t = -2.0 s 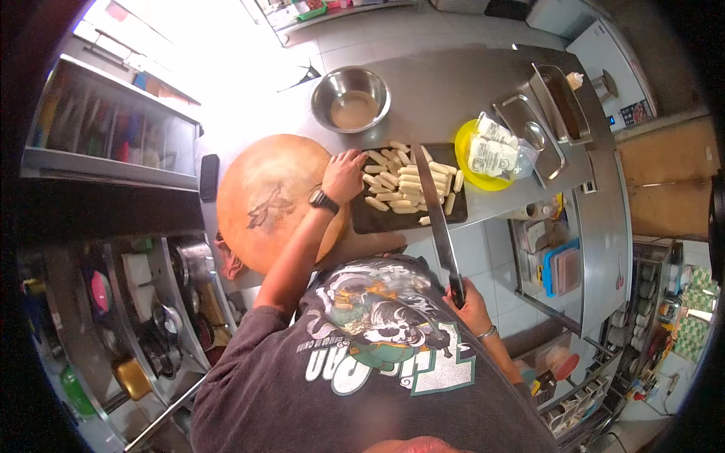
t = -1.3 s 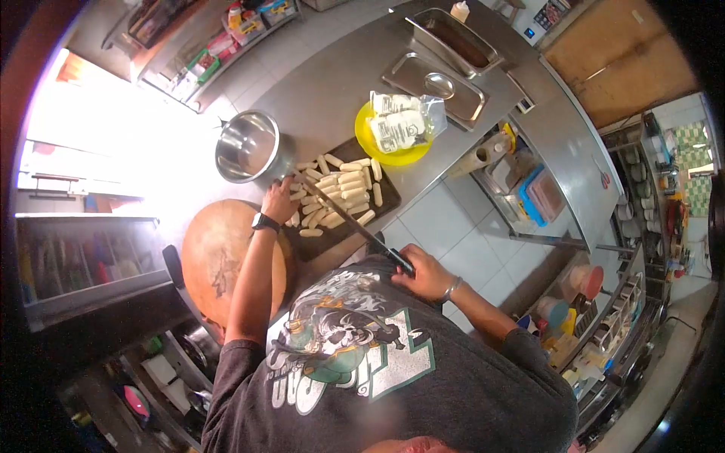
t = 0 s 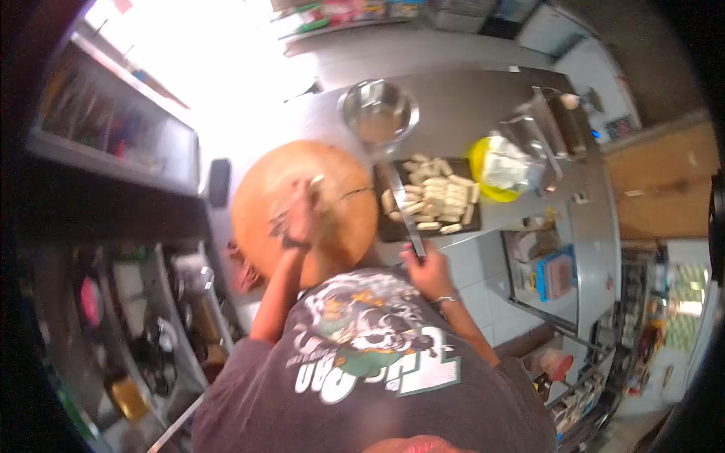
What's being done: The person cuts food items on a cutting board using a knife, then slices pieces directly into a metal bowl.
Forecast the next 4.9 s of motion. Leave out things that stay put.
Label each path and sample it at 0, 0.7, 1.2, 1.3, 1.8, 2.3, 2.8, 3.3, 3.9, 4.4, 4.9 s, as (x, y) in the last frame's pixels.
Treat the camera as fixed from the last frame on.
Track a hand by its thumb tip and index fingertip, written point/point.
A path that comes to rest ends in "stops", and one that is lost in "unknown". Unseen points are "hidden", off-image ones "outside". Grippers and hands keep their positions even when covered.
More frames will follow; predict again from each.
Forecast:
large kitchen knife with black handle: (403, 210) (359, 208) (349, 207) (354, 215) (338, 206) (338, 203) (332, 215) (331, 213) (331, 202) (317, 224) (318, 228)
handful of pale food sticks: (314, 185) (317, 216) (323, 203) stops
left hand: (316, 196)/(313, 182) (314, 230)/(317, 207) (332, 209)/(318, 192) (326, 218)/(312, 197) (321, 217)/(311, 203) (320, 218)/(306, 203) (318, 215)/(308, 199) (316, 215)/(306, 203) (301, 243)/(301, 230) (306, 238)/(299, 230) (307, 238)/(300, 230)
right hand: (400, 257)/(406, 253) (378, 244)/(388, 235) (370, 238)/(376, 224) (365, 236)/(371, 236) (365, 239)/(373, 241) (367, 243)/(369, 236) (363, 249)/(368, 247) (361, 250)/(365, 245) (358, 241)/(364, 239) (354, 254)/(358, 248) (354, 255)/(356, 249)

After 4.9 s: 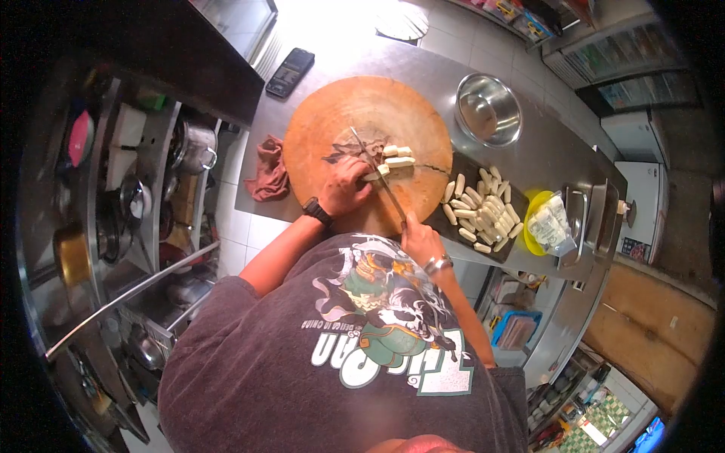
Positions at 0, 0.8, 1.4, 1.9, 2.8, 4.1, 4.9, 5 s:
large kitchen knife with black handle: (383, 181) (434, 175) (451, 185) (509, 204) (512, 236) (392, 171) (384, 175) (380, 176)
handful of pale food sticks: hidden hidden hidden hidden (469, 190) (375, 168) stops
left hand: (368, 185)/(367, 173) (390, 188)/(391, 177) (397, 192)/(409, 177) (435, 206)/(458, 194) (461, 196)/(464, 190) (376, 181)/(374, 163) (370, 184)/(363, 174) (370, 183)/(363, 174)
right hand: (404, 227)/(408, 223) (431, 225)/(435, 227) (447, 232)/(449, 237) (484, 239)/(483, 243) (493, 256)/(488, 263) (407, 215)/(414, 215) (400, 222)/(405, 222) (397, 224)/(403, 224)

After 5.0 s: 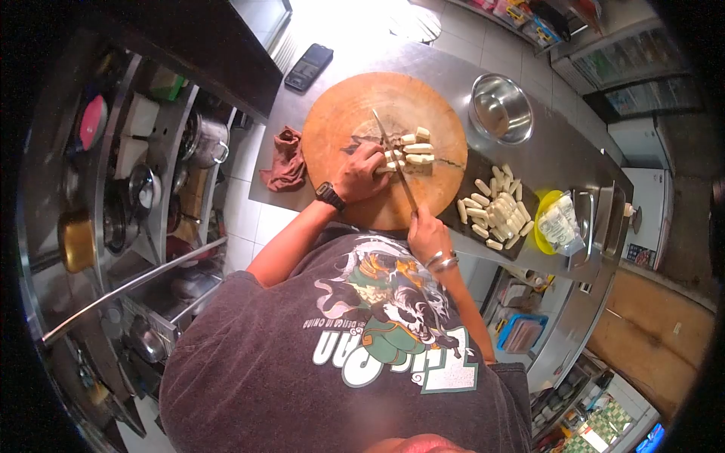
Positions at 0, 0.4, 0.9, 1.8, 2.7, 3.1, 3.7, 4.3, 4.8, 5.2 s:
large kitchen knife with black handle: (399, 168) (394, 170) (393, 163) (489, 197) (524, 217) (507, 217) (492, 183) (495, 204) (505, 204) (510, 193)
left hand: (388, 174)/(382, 165) (386, 174)/(383, 163) (385, 175)/(384, 163) (432, 185)/(443, 167) (466, 224)/(493, 219) (463, 221)/(479, 216) (459, 227)/(466, 219) (469, 226)/(474, 219) (464, 218)/(472, 209) (448, 214)/(462, 202)
right hand: (415, 215)/(420, 216) (409, 218)/(415, 216) (406, 207)/(412, 207) (469, 237)/(467, 246) (502, 246)/(496, 252) (503, 242)/(500, 247) (494, 197)/(495, 194) (494, 234)/(494, 238) (499, 247)/(498, 252) (499, 240)/(498, 243)

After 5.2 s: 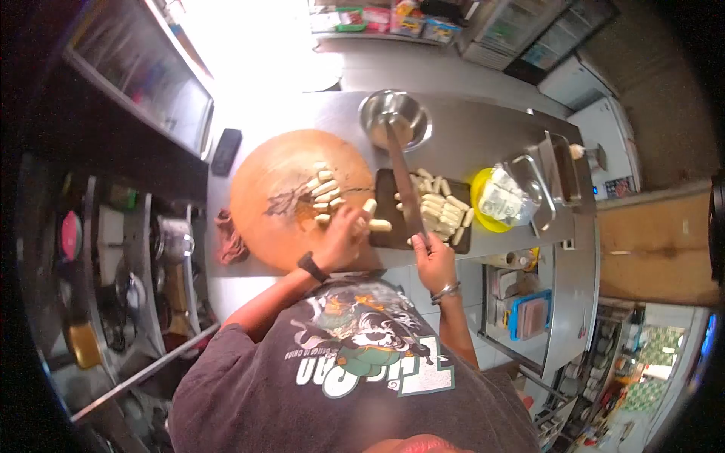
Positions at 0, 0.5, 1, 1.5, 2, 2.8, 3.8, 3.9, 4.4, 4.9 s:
large kitchen knife with black handle: (408, 193) (316, 219) (321, 210) (313, 206) (311, 217) (309, 215) (304, 223) (304, 223) (309, 221) (305, 228)
handful of pale food sticks: (373, 219) (277, 205) (297, 203) (297, 202) (298, 199) (296, 200) (273, 221) (271, 221) (286, 208) (278, 220)
left hand: (360, 235)/(367, 219) (272, 227)/(274, 209) (302, 221)/(293, 203) (297, 217)/(291, 202) (297, 218)/(292, 201) (296, 217)/(291, 203) (271, 243)/(264, 219) (278, 237)/(263, 215) (290, 228)/(286, 209) (284, 230)/(272, 219)
right hand: (413, 238)/(418, 242) (342, 248)/(349, 249) (347, 245)/(353, 244) (342, 245)/(348, 246) (342, 251)/(345, 249) (343, 252)/(344, 249) (334, 254)/(340, 252) (333, 254)/(340, 251) (337, 254)/(342, 251) (337, 258)/(341, 254)

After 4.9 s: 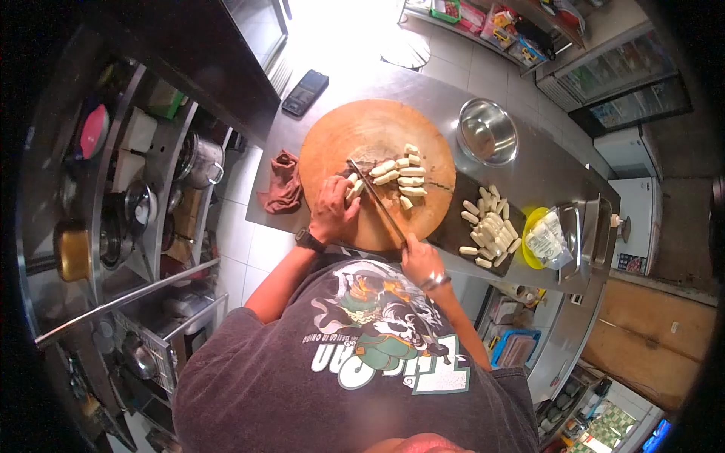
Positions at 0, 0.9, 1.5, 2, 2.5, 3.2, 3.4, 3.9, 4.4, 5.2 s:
large kitchen knife with black handle: (381, 206) (373, 206) (424, 194) (482, 235) (488, 246) (464, 181) (462, 184) (455, 193) (446, 199) (449, 207)
round steel bowl: (487, 131) (487, 131) (487, 131) (487, 131) (465, 83) (366, 114) stops
left hand: (358, 201)/(350, 185) (350, 201)/(351, 187) (362, 187)/(356, 178) (455, 117)/(444, 117) (422, 87)/(424, 86) (325, 127)/(323, 133) (332, 216)/(340, 203) (337, 400)/(338, 385) (359, 398)/(345, 388) (344, 194)/(340, 191)
right hand: (404, 247)/(409, 244) (398, 249)/(403, 245) (430, 248)/(435, 251) (466, 272)/(466, 276) (470, 273)/(471, 275) (455, 228)/(462, 234) (455, 228)/(462, 235) (450, 235)/(459, 245) (440, 246)/(450, 257) (426, 251)/(433, 259)

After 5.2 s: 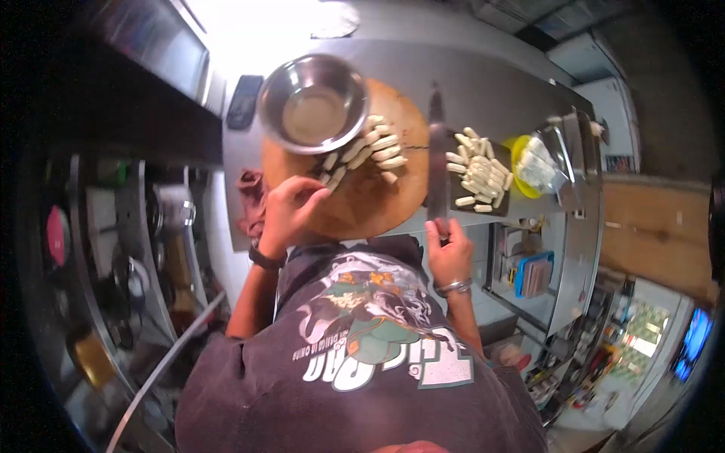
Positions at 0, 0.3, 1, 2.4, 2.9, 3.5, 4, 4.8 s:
large kitchen knife with black handle: (437, 170) (428, 169) (428, 160) (419, 167) (396, 159) (392, 157) (407, 166) (392, 161)
short pale food piece: hidden hidden (319, 168) (367, 150) (368, 147) (378, 156) (391, 164) (359, 140)
left hand: (324, 196)/(318, 193) (334, 171)/(315, 169) (320, 175)/(309, 172) (350, 152)/(363, 145) (358, 145)/(370, 134) (368, 153)/(381, 147) (384, 161)/(392, 166) (346, 145)/(354, 127)
right hand: (429, 223)/(437, 228) (429, 227)/(437, 230) (456, 213)/(460, 209) (449, 211)/(450, 205) (438, 212)/(443, 211) (439, 213)/(442, 210) (443, 213)/(447, 207) (434, 213)/(439, 211)

